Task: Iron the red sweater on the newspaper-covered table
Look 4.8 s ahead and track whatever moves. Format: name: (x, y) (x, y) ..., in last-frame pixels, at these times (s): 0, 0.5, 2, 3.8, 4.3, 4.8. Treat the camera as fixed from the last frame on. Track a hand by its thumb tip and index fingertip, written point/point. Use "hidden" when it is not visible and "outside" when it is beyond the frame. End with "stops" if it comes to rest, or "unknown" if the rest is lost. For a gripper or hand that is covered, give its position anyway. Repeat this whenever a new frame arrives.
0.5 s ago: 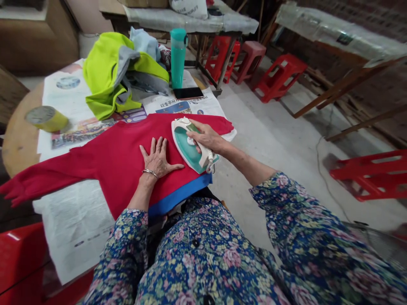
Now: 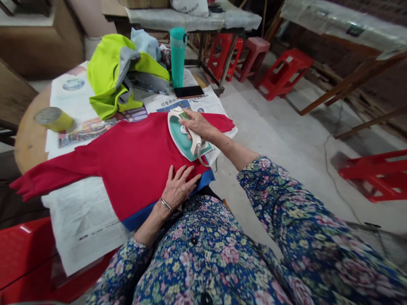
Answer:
white and teal iron: (186, 133) (199, 151) (181, 125) (145, 124) (138, 143) hidden
left hand: (192, 184)/(201, 175) (191, 187)/(205, 180) (192, 187)/(205, 175) (196, 191)/(209, 179) (199, 188)/(209, 177) (200, 187)/(208, 176)
right hand: (176, 121)/(176, 110) (193, 141)/(186, 127) (170, 119)/(170, 108) (136, 120)/(127, 112) (127, 140)/(115, 132) unknown

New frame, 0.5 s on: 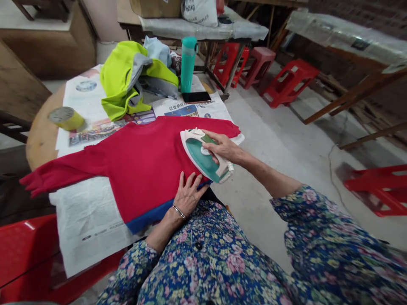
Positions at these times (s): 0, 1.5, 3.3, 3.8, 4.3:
white and teal iron: (205, 155) (188, 129) (153, 126) (145, 145) hidden
left hand: (194, 191)/(209, 185) (195, 191)/(209, 180) (200, 195)/(212, 183) (202, 193)/(213, 182) (203, 191)/(212, 180)
right hand: (200, 145)/(193, 131) (178, 122)/(178, 112) (144, 122)/(136, 114) (135, 141)/(124, 133) unknown

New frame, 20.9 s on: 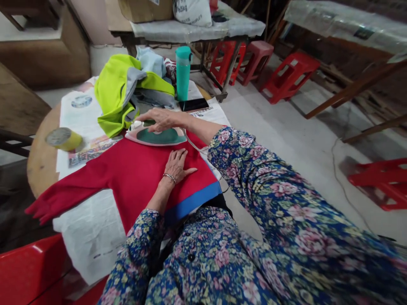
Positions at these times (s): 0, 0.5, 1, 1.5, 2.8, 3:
white and teal iron: (156, 133) (199, 131) (207, 151) (217, 174) (190, 170) (200, 182)
left hand: (194, 167)/(188, 152) (192, 165)/(188, 151) (158, 137)/(161, 131) (176, 157)/(180, 150) (192, 215)/(198, 210) (186, 220)/(191, 216)
right hand: (149, 133)/(138, 126) (192, 128)/(186, 117) unknown

